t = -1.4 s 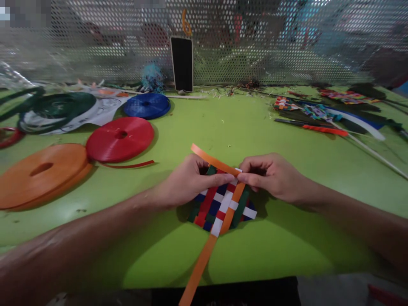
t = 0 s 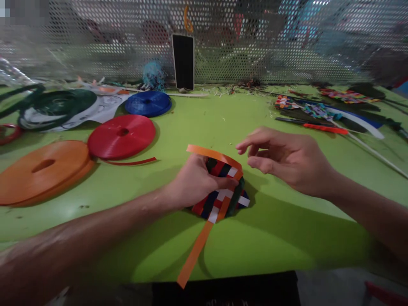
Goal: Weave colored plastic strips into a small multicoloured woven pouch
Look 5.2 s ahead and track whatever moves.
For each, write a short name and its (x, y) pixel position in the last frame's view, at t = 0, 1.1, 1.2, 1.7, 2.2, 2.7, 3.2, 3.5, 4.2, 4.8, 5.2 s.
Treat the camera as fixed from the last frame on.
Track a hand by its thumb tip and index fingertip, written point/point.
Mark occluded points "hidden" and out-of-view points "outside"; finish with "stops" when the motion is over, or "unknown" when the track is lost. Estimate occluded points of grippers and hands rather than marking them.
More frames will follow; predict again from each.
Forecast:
left hand: (238, 184)/(234, 181) (239, 182)/(237, 180) (239, 182)/(236, 179) (240, 181)/(236, 177) (238, 176)/(235, 172) (237, 174)/(236, 170) (240, 186)/(238, 183) (241, 187)/(236, 185) (240, 186)/(235, 185) (238, 188)/(230, 189) (237, 193)/(233, 188)
right hand: (246, 161)/(237, 150) (247, 155)/(261, 170) (248, 155)/(264, 170) (249, 153)/(259, 168) (240, 156)/(246, 169) (250, 154)/(251, 163) (249, 165)/(246, 169) (241, 167)/(253, 176) (251, 176)/(249, 176) (242, 184)/(246, 185) (235, 186)/(240, 191)

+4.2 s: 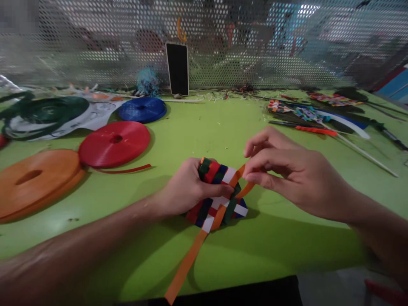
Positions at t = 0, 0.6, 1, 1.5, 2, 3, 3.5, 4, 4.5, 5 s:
left hand: (237, 191)/(231, 189) (235, 193)/(227, 193) (234, 197)/(230, 192) (231, 196)/(230, 190) (227, 167)/(223, 186) (232, 175)/(228, 182) (235, 198)/(234, 187) (229, 191)/(226, 191) (233, 195)/(228, 194) (233, 195)/(232, 192)
right hand: (247, 180)/(245, 180) (239, 188)/(242, 189) (232, 190)/(237, 195) (229, 186)/(244, 190) (232, 184)/(247, 189) (233, 176)/(248, 187) (235, 178)/(251, 189) (235, 164)/(233, 166) (242, 176)/(251, 186) (252, 170)/(262, 181)

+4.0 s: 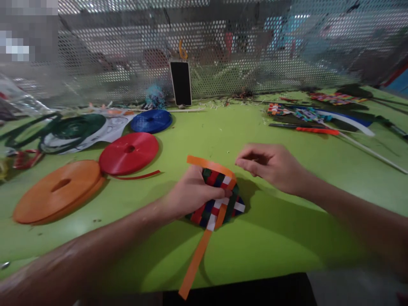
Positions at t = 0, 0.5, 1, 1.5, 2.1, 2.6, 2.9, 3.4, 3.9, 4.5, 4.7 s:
multicoloured woven plastic pouch: (214, 198) (217, 199) (216, 196) (215, 196) (215, 197) (217, 198) (221, 197) stops
left hand: (231, 193)/(228, 193) (234, 196)/(230, 195) (235, 196)/(234, 193) (235, 194)/(235, 191) (234, 187)/(235, 188) (234, 188)/(234, 187) (236, 184)/(235, 184) (238, 183)/(237, 180) (237, 184)/(234, 186) (235, 180)/(233, 178) (235, 179)/(231, 182)
right hand: (234, 167)/(234, 169) (240, 178)/(250, 187) (251, 172)/(261, 182) (250, 168)/(260, 178) (240, 175)/(257, 182) (238, 166)/(250, 182) (233, 165)/(236, 175) (235, 165)/(238, 175) (232, 166)/(236, 175) (235, 165)/(241, 172) (233, 166)/(244, 176)

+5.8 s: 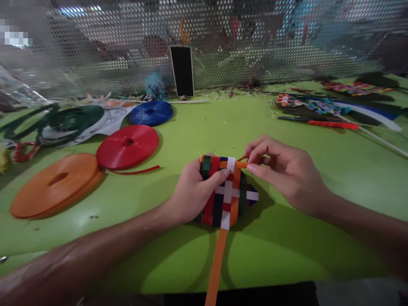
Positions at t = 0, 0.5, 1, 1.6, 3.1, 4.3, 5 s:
multicoloured woven plastic pouch: (225, 192) (226, 192) (226, 194) (226, 190) (237, 184) (267, 135) (210, 138)
left hand: (231, 168)/(231, 173) (232, 167)/(230, 172) (209, 156)/(214, 171) (218, 156)/(214, 166) (211, 141)/(214, 146) (208, 139)/(214, 147) (232, 156)/(228, 151)
right hand: (245, 164)/(250, 169) (239, 167)/(248, 172) (240, 163)/(248, 168) (239, 164)/(246, 166) (243, 162)/(241, 157) (282, 150)/(271, 141) (259, 166)/(246, 160)

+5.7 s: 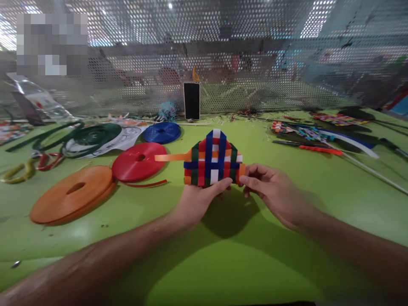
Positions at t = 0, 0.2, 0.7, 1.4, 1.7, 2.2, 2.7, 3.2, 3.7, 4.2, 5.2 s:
multicoloured woven plastic pouch: (214, 162) (219, 165) (227, 200) (231, 207) (233, 206) (234, 211) (247, 223) (242, 223) (251, 235) (251, 232) (232, 206)
left hand: (232, 177)/(228, 175) (242, 194)/(242, 193) (235, 184)/(236, 175) (242, 192)/(237, 198) (243, 193)/(239, 200) (243, 199)/(239, 206) (247, 192)/(239, 206) (245, 192)/(235, 205) (246, 198)/(242, 213) (243, 199)/(241, 209) (238, 182)/(236, 170)
right hand: (238, 179)/(240, 180) (242, 170)/(245, 171) (251, 181)/(251, 183) (244, 185)/(244, 189) (243, 181)/(244, 187) (243, 183)/(252, 187) (244, 186)/(255, 188) (242, 189)/(248, 190) (246, 187)/(262, 201) (245, 187)/(253, 197) (249, 178)/(247, 175)

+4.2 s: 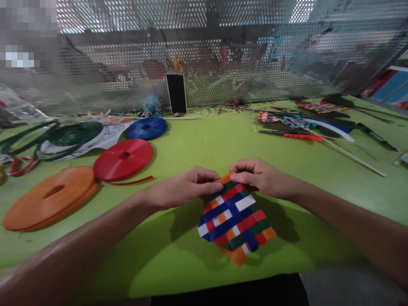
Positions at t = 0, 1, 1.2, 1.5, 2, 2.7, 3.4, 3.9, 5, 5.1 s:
multicoloured woven plastic pouch: (234, 218) (217, 195) (217, 192) (218, 190) (217, 192) (216, 194) (216, 196) (216, 194) (212, 200) (213, 199)
left hand: (226, 188)/(225, 197) (221, 172)/(221, 160) (220, 170)/(220, 160) (221, 173)/(221, 161) (224, 175)/(226, 162) (221, 178)/(227, 166) (223, 180)/(228, 168) (223, 176)/(224, 163) (221, 176)/(225, 168) (221, 176)/(226, 168)
right hand: (228, 176)/(237, 185) (232, 167)/(230, 164) (232, 169)/(234, 167) (232, 170)/(240, 170) (230, 171)/(238, 173) (230, 173)/(241, 170) (229, 174)/(239, 172) (225, 169)/(241, 171) (228, 178)/(227, 174) (227, 178)/(228, 173)

